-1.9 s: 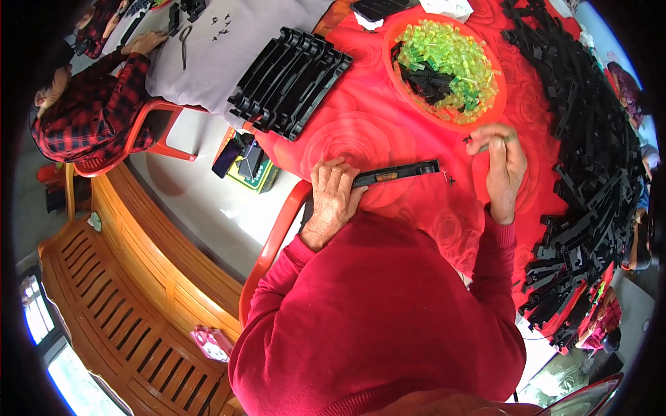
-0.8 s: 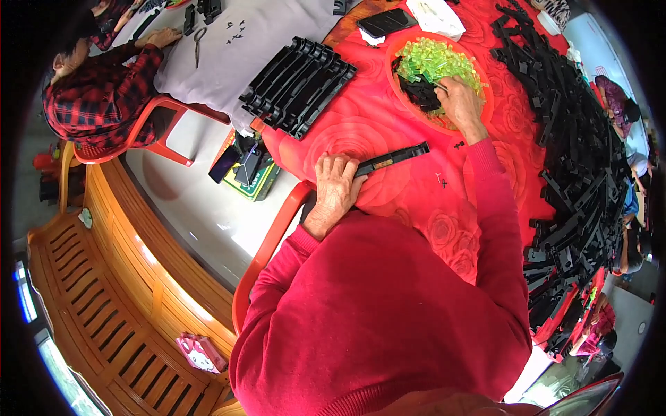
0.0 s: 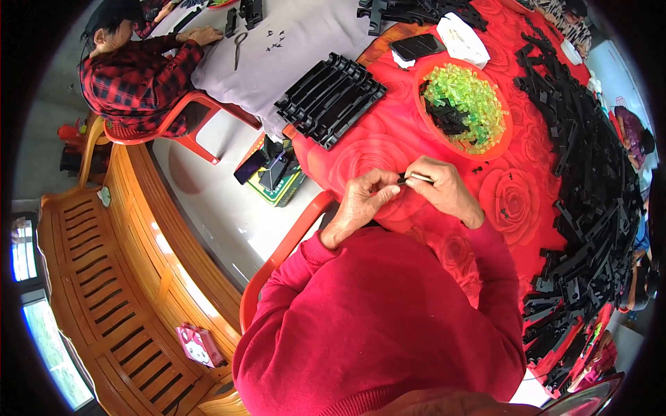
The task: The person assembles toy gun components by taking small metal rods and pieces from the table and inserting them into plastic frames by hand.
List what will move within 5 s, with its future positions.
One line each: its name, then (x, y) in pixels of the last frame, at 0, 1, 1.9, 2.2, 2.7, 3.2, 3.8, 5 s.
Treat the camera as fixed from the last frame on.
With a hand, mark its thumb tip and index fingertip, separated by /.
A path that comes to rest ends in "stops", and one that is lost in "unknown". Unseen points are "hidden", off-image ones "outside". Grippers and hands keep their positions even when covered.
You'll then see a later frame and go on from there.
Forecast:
long black plastic frame: (403, 178) (405, 178) (407, 181) (407, 181) (407, 182) (406, 181) (407, 180) (423, 180)
thin metal rod tool: (421, 178) (455, 197) (432, 180) (440, 181) (427, 182) (422, 178) (426, 175) (431, 181)
small black plastic piece: (402, 179) (432, 201) hidden hidden hidden hidden hidden hidden
left hand: (396, 191)/(395, 180) (425, 204)/(423, 205) (388, 196)/(382, 178) (388, 196)/(382, 180) (388, 195)/(383, 179) (385, 186)/(382, 181) (386, 185)/(382, 178) (407, 193)/(402, 193)
right hand: (409, 181)/(411, 177) (441, 197)/(440, 192) (417, 181)/(421, 182) (423, 180)/(427, 181) (410, 183)/(417, 183) (410, 181)/(417, 183) (412, 181)/(418, 183) (423, 181)/(431, 181)

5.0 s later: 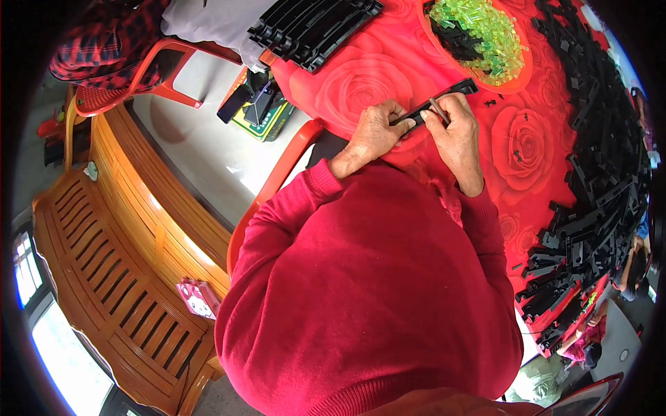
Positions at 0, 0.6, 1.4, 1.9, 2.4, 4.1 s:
left hand: (409, 122)/(404, 121) (413, 128)/(415, 125) (418, 128)/(417, 131) (423, 126)/(415, 134) (422, 127)/(413, 132) (420, 118)/(413, 120)

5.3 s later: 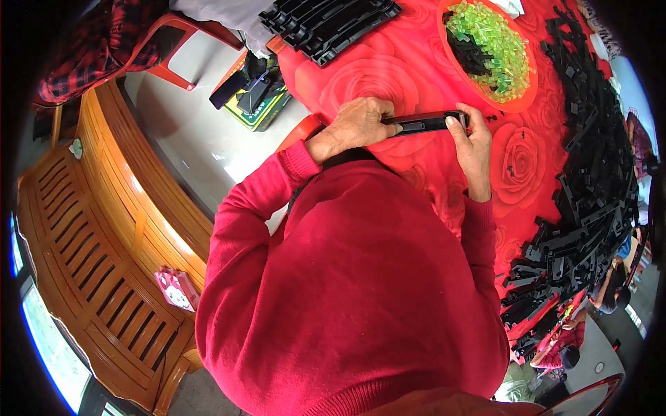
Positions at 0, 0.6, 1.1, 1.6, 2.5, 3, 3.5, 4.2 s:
thin metal rod tool: (463, 122) (457, 125) (423, 137) (418, 134) (445, 123) (429, 125) stops
left hand: (398, 131)/(388, 122) (391, 121)/(383, 102) (391, 122)/(383, 100) (392, 122)/(385, 102) (403, 134)/(405, 127) stops
right hand: (448, 116)/(457, 106) (447, 117)/(461, 107) (416, 133)/(418, 117) (416, 131)/(415, 119) (452, 130)/(448, 114) (437, 127)/(443, 122) stops

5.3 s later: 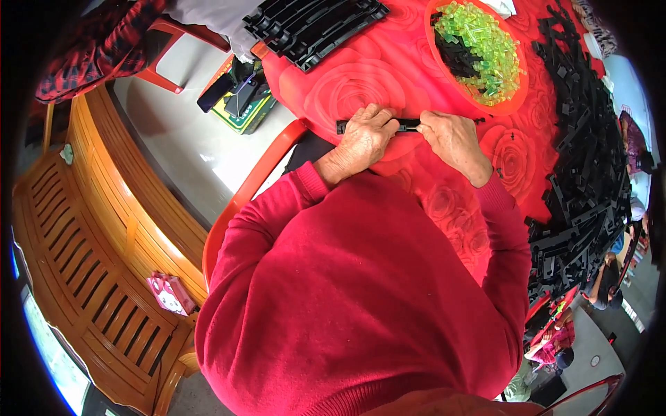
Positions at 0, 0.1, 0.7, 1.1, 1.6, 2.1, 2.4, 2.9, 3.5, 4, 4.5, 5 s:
thin metal rod tool: (412, 129) (412, 130) (427, 119) (461, 138) (455, 149) (454, 140) (437, 133) (413, 130) (413, 129) (410, 128) (429, 134) (415, 119)
left hand: (389, 135)/(392, 129) (389, 135)/(393, 129) (389, 136)/(392, 128) (386, 121)/(408, 110) (389, 121)/(401, 124) (380, 133)/(384, 115) (381, 141)/(395, 125) (378, 138)/(391, 127) (380, 136)/(391, 125) (378, 138)/(388, 127) (382, 135)/(383, 127) (385, 119)/(376, 111)
right hand: (423, 126)/(430, 127) (422, 126)/(430, 127) (430, 126)/(441, 126) (453, 139)/(461, 132) (449, 150)/(451, 148) (453, 141)/(458, 141) (441, 135)/(447, 131) (422, 130)/(429, 126) (422, 130)/(431, 124) (419, 131)/(426, 126) (429, 136)/(436, 118) (428, 123)/(426, 112)

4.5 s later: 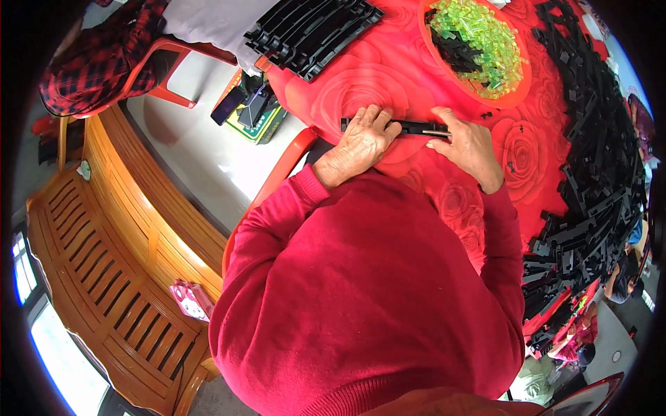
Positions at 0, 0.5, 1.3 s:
long black plastic frame: (400, 127) (395, 124) (376, 114)
thin metal rod tool: (436, 133) (422, 120) (456, 125)
left hand: (390, 138)/(391, 130) (392, 121)/(382, 114) (360, 93)/(363, 83)
right hand: (436, 135)/(442, 116) (435, 123)/(432, 112) (452, 125)/(456, 120)

